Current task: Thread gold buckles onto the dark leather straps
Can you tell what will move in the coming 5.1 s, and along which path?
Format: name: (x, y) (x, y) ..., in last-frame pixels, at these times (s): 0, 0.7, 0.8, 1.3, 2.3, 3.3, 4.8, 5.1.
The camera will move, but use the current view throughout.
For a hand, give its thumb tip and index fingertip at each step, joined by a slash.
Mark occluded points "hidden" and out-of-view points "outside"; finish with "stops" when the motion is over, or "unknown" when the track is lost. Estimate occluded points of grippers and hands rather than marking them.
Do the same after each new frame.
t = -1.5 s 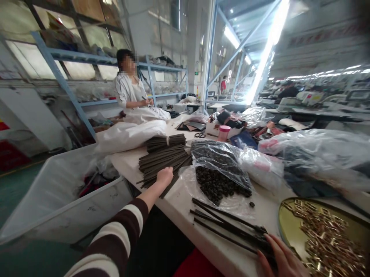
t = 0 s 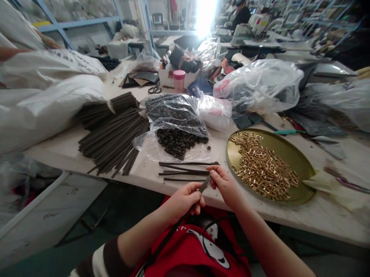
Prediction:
dark leather strap: (185, 215) (183, 213) (182, 214) (200, 179) (181, 192) (204, 181) (190, 201) (190, 201)
small dark keeper loop: (209, 148) (209, 148) (209, 148) (209, 148) (205, 157) (209, 178) hidden hidden
left hand: (203, 196)/(208, 189) (204, 187)/(206, 182) (204, 187)/(205, 183) (164, 189)/(162, 190) (198, 165)/(198, 165) (206, 182)/(208, 182) (206, 186)/(206, 192) (205, 185)/(203, 193)
right hand: (211, 170)/(208, 171) (205, 171)/(203, 169) (202, 174)/(200, 171) (244, 166)/(242, 163) (205, 151)/(206, 154) (211, 180)/(210, 173) (211, 187)/(206, 187) (209, 187)/(205, 189)

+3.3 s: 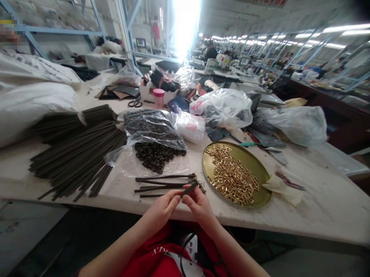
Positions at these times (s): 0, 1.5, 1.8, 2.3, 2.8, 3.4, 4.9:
dark leather strap: (180, 195) (164, 218) (164, 218) (162, 219) (166, 208) (171, 207) (177, 207)
gold buckle: hidden (182, 199) (181, 199) (181, 202) (179, 202) (191, 196) (184, 203)
left hand: (181, 196)/(184, 196) (180, 200)/(180, 206) (178, 199)/(177, 208) (179, 200)/(179, 205) (180, 199)/(179, 199) (174, 206)/(178, 212) (178, 210)/(176, 217)
right hand: (186, 194)/(186, 186) (184, 201)/(181, 201) (182, 201)/(179, 203) (184, 201)/(181, 201) (180, 201)/(180, 201) (195, 192)/(193, 188) (184, 201)/(184, 206)

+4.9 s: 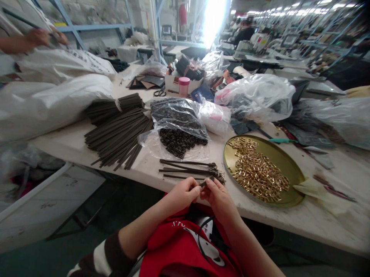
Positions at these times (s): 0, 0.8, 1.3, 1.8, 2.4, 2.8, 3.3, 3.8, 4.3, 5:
dark leather strap: (199, 185) (200, 188) (199, 192) (199, 189) (195, 189) (189, 192) (197, 195) (199, 194) (196, 190) (195, 187)
gold buckle: (206, 182) (204, 189) (204, 191) (205, 191) (198, 188) (200, 191) (200, 194) (203, 194) (200, 190) (200, 187)
left hand: (200, 188)/(198, 193) (200, 190)/(198, 195) (203, 197)/(204, 198) (203, 192)/(199, 196) (200, 193)/(201, 188) (200, 195)/(204, 187) (198, 200)/(204, 186) (201, 199)/(207, 191) (198, 192)/(203, 182) (196, 190)/(200, 179)
right hand: (206, 180)/(205, 186) (205, 191)/(206, 192) (207, 190)/(209, 192) (207, 193)/(205, 193) (202, 191)/(203, 192) (201, 193)/(204, 192) (203, 201)/(202, 198) (206, 199)/(204, 199) (204, 193)/(202, 194) (204, 193)/(202, 194)

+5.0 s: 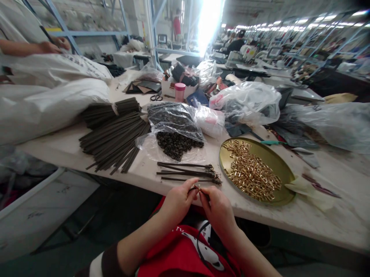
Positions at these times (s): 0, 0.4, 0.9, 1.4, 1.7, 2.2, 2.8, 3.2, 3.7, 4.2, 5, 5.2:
dark leather strap: (193, 188) (195, 190) (189, 170) (187, 170) (187, 172) (189, 174) (189, 177) (190, 180) (192, 189) (193, 186) stops
gold buckle: (198, 188) (198, 190) (185, 169) (183, 170) (182, 170) (188, 174) (191, 176) (192, 179) (195, 185) stops
small dark keeper loop: hidden hidden hidden (192, 148) (194, 159) (196, 172) (194, 176) (195, 181) hidden hidden hidden hidden
left hand: (194, 190)/(198, 180) (196, 190)/(203, 186) (184, 169)/(188, 169) (183, 167)/(185, 169) (184, 168)/(186, 169) (189, 174)/(191, 176) (190, 178)/(194, 178) (192, 182)/(193, 176) (194, 186)/(193, 185) (194, 186)/(196, 189) stops
right hand: (202, 194)/(200, 194) (200, 194)/(198, 194) (193, 149)/(192, 148) (193, 153)/(191, 155) (195, 160)/(195, 157) (198, 172)/(200, 171) (195, 176)/(194, 173) (199, 185)/(195, 181) (196, 189)/(196, 180) (198, 195)/(194, 182) (208, 185)/(208, 180) (218, 180)/(216, 175)

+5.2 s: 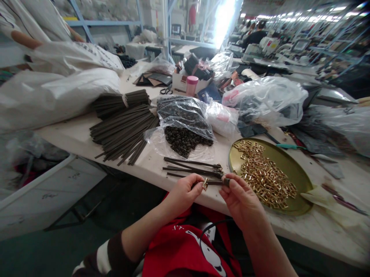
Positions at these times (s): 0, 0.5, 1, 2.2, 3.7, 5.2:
dark leather strap: (203, 183) (204, 188) (204, 193) (205, 195) (204, 188) (203, 177)
gold buckle: (205, 185) (205, 188) (207, 193) (208, 196) (214, 186) (211, 180)
left hand: (203, 184)/(205, 188) (208, 188)/(204, 193) (205, 192)/(205, 197) (207, 194)/(203, 199) (209, 194)/(210, 195) (203, 177)/(202, 182)
right hand: (230, 181)/(228, 176) (218, 185)/(209, 184) (208, 194)/(212, 200) (211, 195)/(212, 197) (215, 188)/(214, 190) (213, 180)/(208, 170)

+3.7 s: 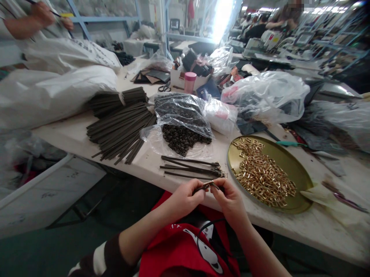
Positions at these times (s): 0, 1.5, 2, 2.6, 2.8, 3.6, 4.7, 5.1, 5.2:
dark leather strap: (200, 188) (199, 176) (200, 179) (197, 182) (196, 181) (198, 189) (201, 199) (204, 198) (204, 200)
gold buckle: (210, 185) (208, 179) (210, 180) (206, 184) (205, 183) (204, 187) (210, 198) (213, 199) (213, 201)
left hand: (205, 193)/(206, 194) (200, 176)/(199, 182) (200, 180)/(200, 186) (198, 184)/(199, 188) (197, 184)/(198, 188) (204, 194)/(205, 174) (205, 204)/(213, 182) (207, 203)/(214, 183) (208, 205)/(215, 183)
right hand: (211, 187)/(210, 189) (210, 180)/(205, 169) (211, 181)/(208, 179) (207, 183)/(205, 183) (206, 181)/(206, 183) (206, 187)/(205, 183) (210, 200)/(212, 196) (217, 200)/(217, 197) (217, 201)/(218, 199)

